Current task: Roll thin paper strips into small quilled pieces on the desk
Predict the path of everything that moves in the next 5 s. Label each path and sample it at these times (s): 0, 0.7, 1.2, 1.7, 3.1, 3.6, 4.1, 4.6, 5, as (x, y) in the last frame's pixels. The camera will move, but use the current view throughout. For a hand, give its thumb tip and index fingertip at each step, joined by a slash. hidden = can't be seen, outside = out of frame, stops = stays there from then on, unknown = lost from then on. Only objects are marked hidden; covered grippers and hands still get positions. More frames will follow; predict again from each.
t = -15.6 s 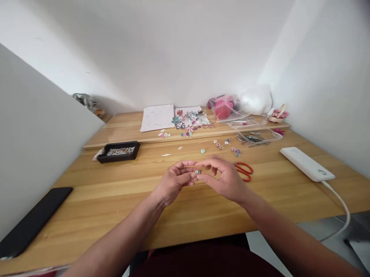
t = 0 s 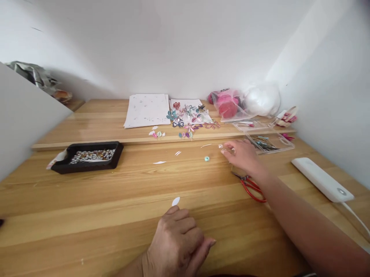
purple quilled paper coil with a loose strip: (242, 158) (242, 158) (242, 158) (242, 158) (242, 158) (242, 158) (234, 150) (234, 147) (235, 145)
pink quilled paper coil: (226, 153) (225, 152) (234, 146) (234, 141) (221, 148) stops
left hand: (208, 235)/(194, 250) (205, 230)/(195, 247) (204, 229)/(194, 245) (204, 229)/(194, 244) (203, 227)/(196, 243) (204, 226)/(197, 242) (204, 227)/(194, 245) (204, 226)/(194, 243) (202, 226)/(196, 239)
right hand: (224, 150)/(225, 147) (224, 152)/(223, 149) (234, 140)/(231, 138) (235, 139)/(232, 140) (245, 139)/(244, 144) (244, 159)/(240, 158) (236, 151)/(232, 149) (234, 148)/(231, 145) (234, 146)/(233, 143)

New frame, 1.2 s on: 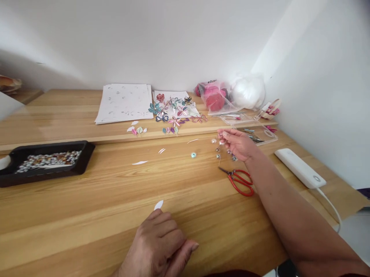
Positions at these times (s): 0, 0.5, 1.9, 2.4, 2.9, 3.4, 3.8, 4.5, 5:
purple quilled paper coil with a loose strip: (229, 152) (229, 152) (229, 152) (229, 152) (221, 144) (220, 142) (222, 139) (181, 189) (185, 183)
pink quilled paper coil: (221, 140) (221, 135) (209, 142) stops
left hand: (188, 236)/(177, 256) (188, 235)/(177, 255) (187, 234)/(179, 253) (188, 232)/(181, 252) (189, 234)/(177, 256) (188, 232)/(177, 254) (186, 234)/(179, 250) (179, 215)/(177, 196) (166, 197)/(165, 205)
right hand: (221, 134)/(218, 131) (222, 132)/(219, 134) (232, 133)/(232, 137) (231, 153)/(228, 152) (223, 145)/(219, 143) (220, 143)/(218, 139) (220, 140)/(220, 137) (182, 191)/(180, 186) (183, 186)/(185, 180)

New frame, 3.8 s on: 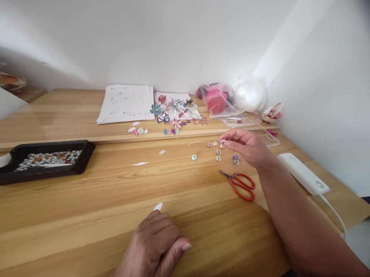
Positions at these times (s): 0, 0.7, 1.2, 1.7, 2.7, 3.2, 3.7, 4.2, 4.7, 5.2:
purple quilled paper coil with a loose strip: (223, 142) (174, 200) (182, 189) (190, 180) (193, 177) (188, 159) (164, 122) (164, 122) (182, 123) (176, 199)
left hand: (185, 239)/(177, 255) (178, 219)/(176, 199) (165, 200)/(164, 208) (168, 203)/(167, 211) (161, 194)/(160, 202) (150, 188)/(154, 182) (150, 185)/(150, 174) (155, 187)/(157, 180) (156, 188)/(157, 182) (156, 207)/(162, 188)
right hand: (221, 143)/(221, 140) (182, 194)/(179, 189) (183, 189)/(185, 183) (191, 175)/(193, 180) (193, 176)/(193, 172) (185, 159)/(189, 157) (166, 123)/(166, 121) (165, 124)/(164, 122) (187, 126)/(188, 120) (180, 200)/(180, 189)

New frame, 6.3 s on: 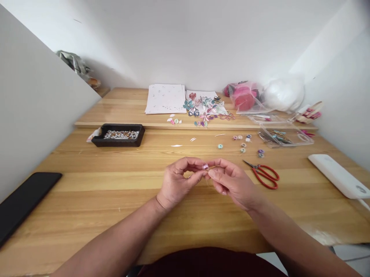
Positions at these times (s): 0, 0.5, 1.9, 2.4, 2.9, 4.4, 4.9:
purple quilled paper coil with a loose strip: (206, 166) (208, 170) (204, 167) (197, 159) (198, 159) (197, 159) (205, 170)
left hand: (206, 171)/(204, 165) (208, 174)/(207, 169) (206, 174)/(202, 166) (200, 163)/(193, 159) (200, 164)/(194, 158) (199, 160)/(194, 156) (208, 172)/(203, 168)
right hand: (209, 170)/(206, 169) (214, 163)/(214, 166) (205, 167)/(210, 171) (224, 157)/(222, 154) (203, 166)/(206, 170) (212, 163)/(210, 166) (218, 159)/(215, 160)

